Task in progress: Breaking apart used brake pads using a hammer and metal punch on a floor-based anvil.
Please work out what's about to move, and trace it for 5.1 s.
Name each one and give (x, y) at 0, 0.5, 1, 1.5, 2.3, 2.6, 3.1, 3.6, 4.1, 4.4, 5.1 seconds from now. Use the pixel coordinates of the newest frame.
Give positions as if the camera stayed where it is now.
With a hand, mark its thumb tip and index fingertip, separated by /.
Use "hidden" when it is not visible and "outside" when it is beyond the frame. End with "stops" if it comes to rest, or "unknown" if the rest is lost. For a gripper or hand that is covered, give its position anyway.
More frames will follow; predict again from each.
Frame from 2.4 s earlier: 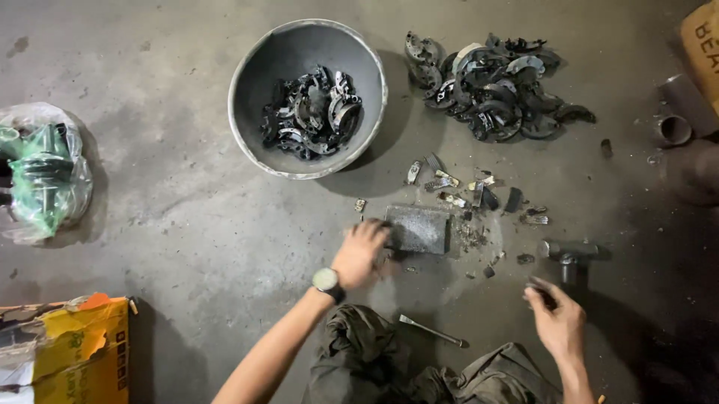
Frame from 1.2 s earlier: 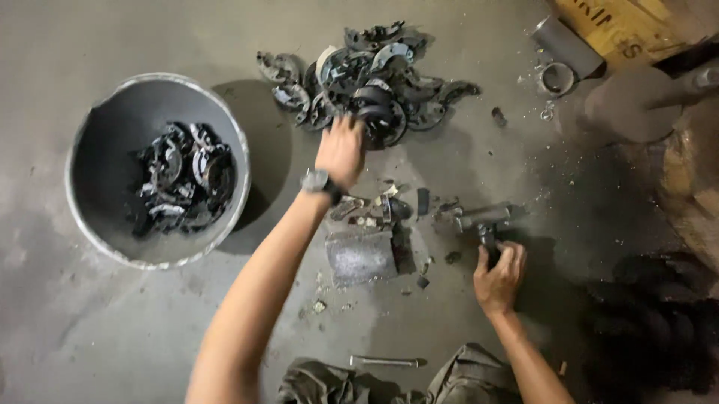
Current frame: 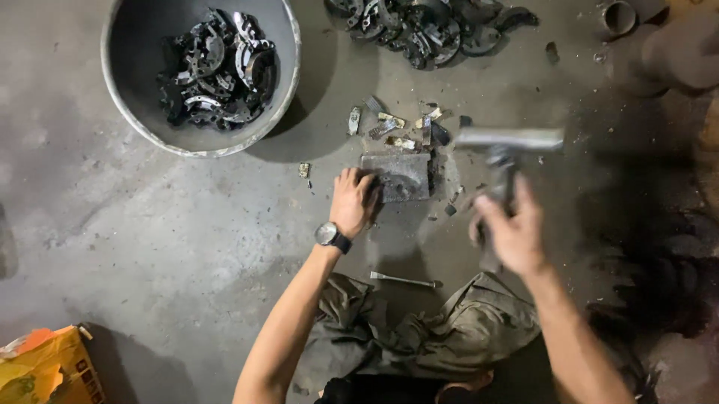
steel hammer: (504, 160) (431, 162) (399, 167) (419, 156) (407, 166) (463, 163) (455, 166) (455, 171) (441, 192) (411, 189) (418, 191)
curved dark brake shoe: (384, 185) (392, 185) (385, 186) (387, 187) (386, 183) (389, 183) (385, 184) (375, 187) (328, 177) (171, 118) hidden
left hand: (377, 193)/(374, 174) (382, 190)/(378, 174) (384, 193)/(379, 179) (383, 193)/(377, 180) (383, 193)/(377, 182) (383, 192)/(375, 184) (379, 191)/(371, 186) (363, 194)/(360, 182) (327, 189)/(309, 179) (156, 139)/(131, 121) (350, 29)/(341, 24)
right hand: (480, 197)/(483, 181) (422, 193)/(431, 161) (413, 189)/(416, 161) (423, 197)/(426, 176) (417, 197)/(427, 162) (441, 189)/(451, 163) (438, 192)/(443, 175) (453, 206)/(467, 178) (442, 221)/(452, 198) (413, 220)/(424, 192) (423, 235)/(434, 211)

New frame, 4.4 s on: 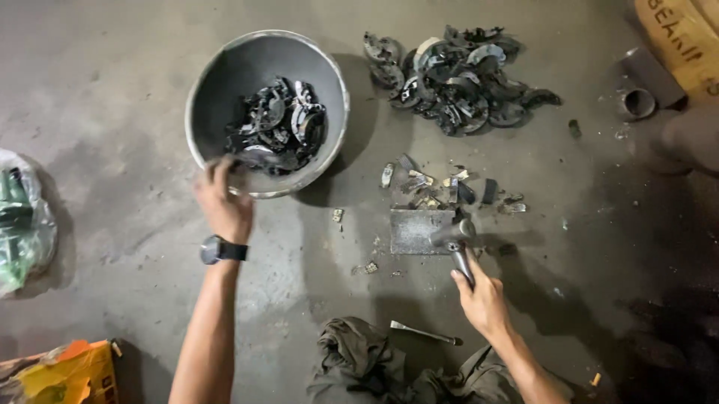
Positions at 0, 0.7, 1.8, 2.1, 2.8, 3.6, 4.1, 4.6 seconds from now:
steel hammer: (456, 242) (461, 247) (478, 224) (458, 240) (500, 203) (468, 232) (514, 206) (507, 218)
curved dark brake shoe: hidden (402, 75) (426, 221) (428, 229) (426, 226) (406, 227) (343, 223) hidden
left hand: (245, 176)/(231, 161) (411, 96)/(403, 91) (428, 243)/(423, 231) (431, 244)/(425, 234) (426, 244)/(421, 235) (399, 245)/(400, 236) (333, 243)/(331, 228) (302, 170)/(308, 143)
right hand: (455, 273)/(467, 247) (464, 289)/(475, 266) (471, 256)/(488, 229) (457, 260)/(468, 243) (494, 236)/(513, 206) (466, 265)/(480, 238) (504, 233)/(516, 223) (502, 243)/(522, 224)

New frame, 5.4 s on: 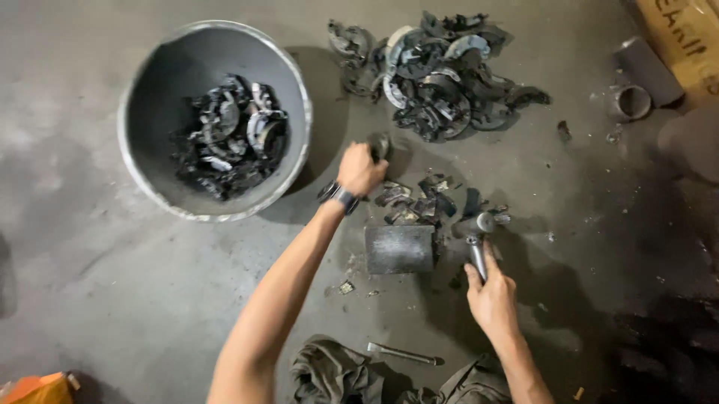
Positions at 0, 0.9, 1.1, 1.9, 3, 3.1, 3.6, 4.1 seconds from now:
steel hammer: (475, 236) (478, 241) (477, 241) (479, 234) (459, 235) (448, 243) (443, 264) (428, 257)
curved grey brake shoe: hidden (400, 79) (393, 80) (417, 282) (405, 257) (405, 255) (408, 263) (405, 267)
left hand: (379, 162)/(369, 155) (411, 85)/(387, 89) (400, 93)/(384, 93) (397, 268)/(415, 246) (392, 256)/(390, 239) (392, 255)/(390, 240) (394, 260)/(394, 244) (391, 261)/(387, 250)
right hand: (469, 267)/(486, 241) (473, 276)/(489, 252) (470, 272)/(487, 251) (471, 274)/(487, 253) (450, 280)/(475, 238) (446, 278)/(471, 245) (444, 280)/(446, 258) (436, 292)/(444, 264)

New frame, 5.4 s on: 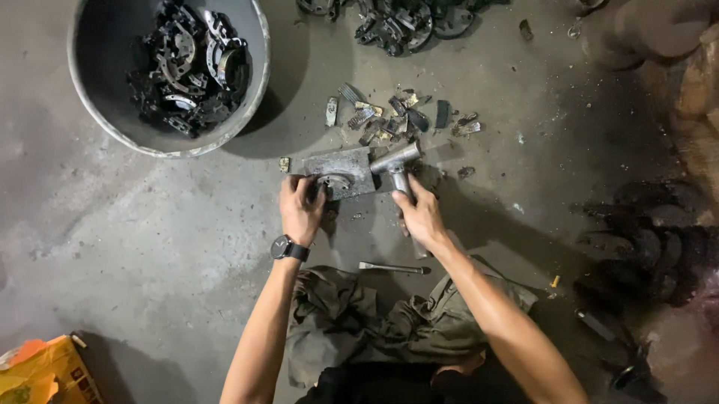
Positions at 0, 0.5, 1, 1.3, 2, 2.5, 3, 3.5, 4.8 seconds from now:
steel hammer: (397, 166) (451, 171) (437, 187) (457, 171) (457, 171) (457, 171) (459, 171) (464, 166) (463, 146)
metal punch: (394, 268) (394, 268) (394, 268) (394, 268) (399, 265) (390, 136) (419, 142) (426, 141) (418, 152)
curved grey brake shoe: (330, 183) (335, 192) (378, 205) (394, 207) (383, 167) (393, 181) stops
left hand: (322, 191)/(312, 179) (319, 201)/(319, 185) (357, 237)/(365, 222) (381, 239)/(388, 226) (393, 276)/(393, 263) (382, 155)/(385, 138) (406, 157)/(409, 144) (411, 157)/(418, 148) (399, 164)/(407, 157)
right hand: (397, 198)/(410, 172) (446, 198)/(462, 177) (442, 212)/(454, 186) (453, 202)/(459, 188) (375, 169)/(381, 166) (467, 178)/(480, 169) (457, 199)/(473, 189) (468, 190)/(479, 173) (468, 164)/(473, 145)

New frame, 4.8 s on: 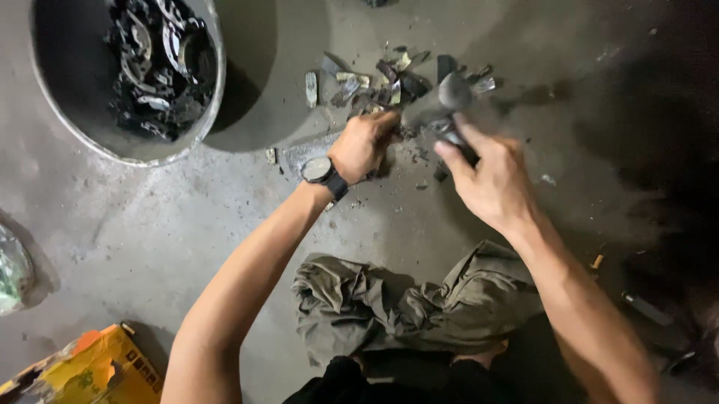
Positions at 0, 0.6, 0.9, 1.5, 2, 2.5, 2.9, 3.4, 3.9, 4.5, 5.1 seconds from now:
steel hammer: (444, 114) (467, 148) (472, 148) (458, 149) (464, 152) (454, 157) (439, 104) (409, 95) (499, 109) stops
metal punch: (395, 126) (395, 123) (405, 131) (403, 137) (373, 114) (372, 119) (375, 115) (372, 122) (305, 125) (282, 128) (297, 133)
curved grey brake shoe: (380, 165) (380, 165) (380, 165) (380, 165) (380, 165) (380, 165) (380, 165) (380, 165) (380, 165) (373, 140) (359, 140)
left hand: (385, 138)/(393, 128) (390, 141)/(386, 132) (390, 144)/(394, 134) (388, 151)/(400, 133) (366, 129)/(367, 118) (365, 134)/(369, 119) (367, 134)/(376, 112) (367, 138)/(374, 122) (330, 133)/(326, 127) (314, 134)/(311, 129) (326, 137)/(318, 132)
right hand: (450, 140)/(459, 110) (461, 188)/(472, 147) (465, 189)/(478, 145) (447, 178)/(452, 152) (461, 186)/(472, 147) (452, 193)/(460, 158) (438, 146)/(444, 112) (421, 133)/(421, 92) (492, 142)/(507, 117) (365, 149)/(376, 130) (372, 155)/(384, 144)

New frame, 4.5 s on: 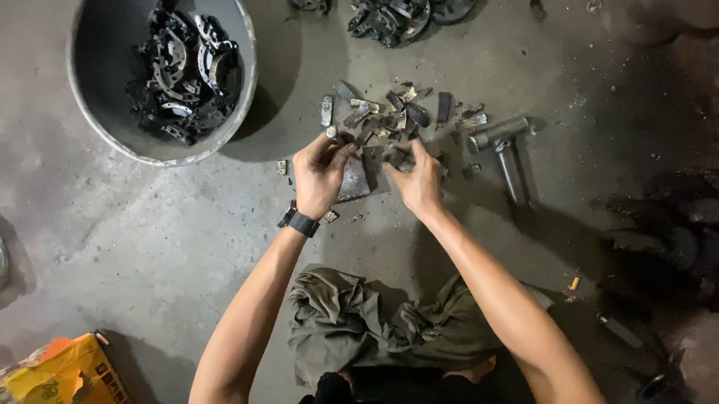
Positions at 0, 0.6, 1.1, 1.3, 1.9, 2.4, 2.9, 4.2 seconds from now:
steel hammer: (504, 146) (504, 146) (504, 146) (512, 148) (509, 163) (500, 170) (483, 168) (488, 176)
metal punch: (333, 137) (347, 142) (393, 147) (413, 153) (423, 159) (424, 159) (411, 149) (434, 165)
curved grey brake shoe: (398, 159) (384, 159) (392, 180) stops
left hand: (352, 147)/(349, 142) (364, 151)/(357, 145) (394, 157)/(395, 152) (402, 167)/(404, 159) (413, 168)/(413, 161) (410, 166)/(418, 158) (404, 160)/(413, 154) (413, 171)/(434, 163)
right hand: (386, 168)/(396, 153) (390, 175)/(401, 166) (486, 157)/(505, 141) (499, 174)/(527, 147) (500, 180)/(497, 172) (492, 192)/(491, 173) (479, 191)/(479, 171) (486, 198)/(484, 190)

